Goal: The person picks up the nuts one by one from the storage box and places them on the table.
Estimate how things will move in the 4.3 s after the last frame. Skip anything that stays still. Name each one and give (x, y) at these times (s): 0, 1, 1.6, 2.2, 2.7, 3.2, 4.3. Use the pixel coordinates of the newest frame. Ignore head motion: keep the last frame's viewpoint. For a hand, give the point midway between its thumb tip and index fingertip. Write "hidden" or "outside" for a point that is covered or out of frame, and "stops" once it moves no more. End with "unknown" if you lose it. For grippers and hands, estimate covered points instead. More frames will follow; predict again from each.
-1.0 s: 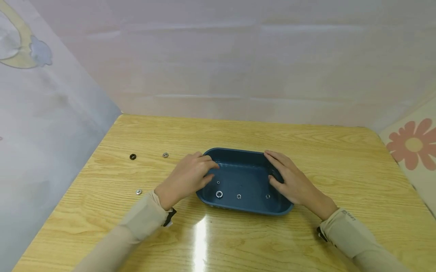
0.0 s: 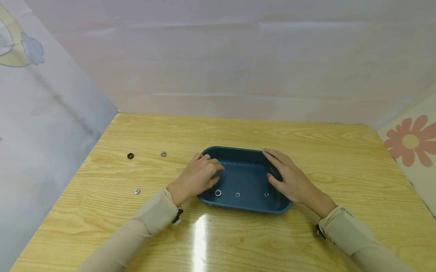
left hand: (226, 176) (220, 182) (220, 184) (221, 182) (226, 180) (227, 174) unknown

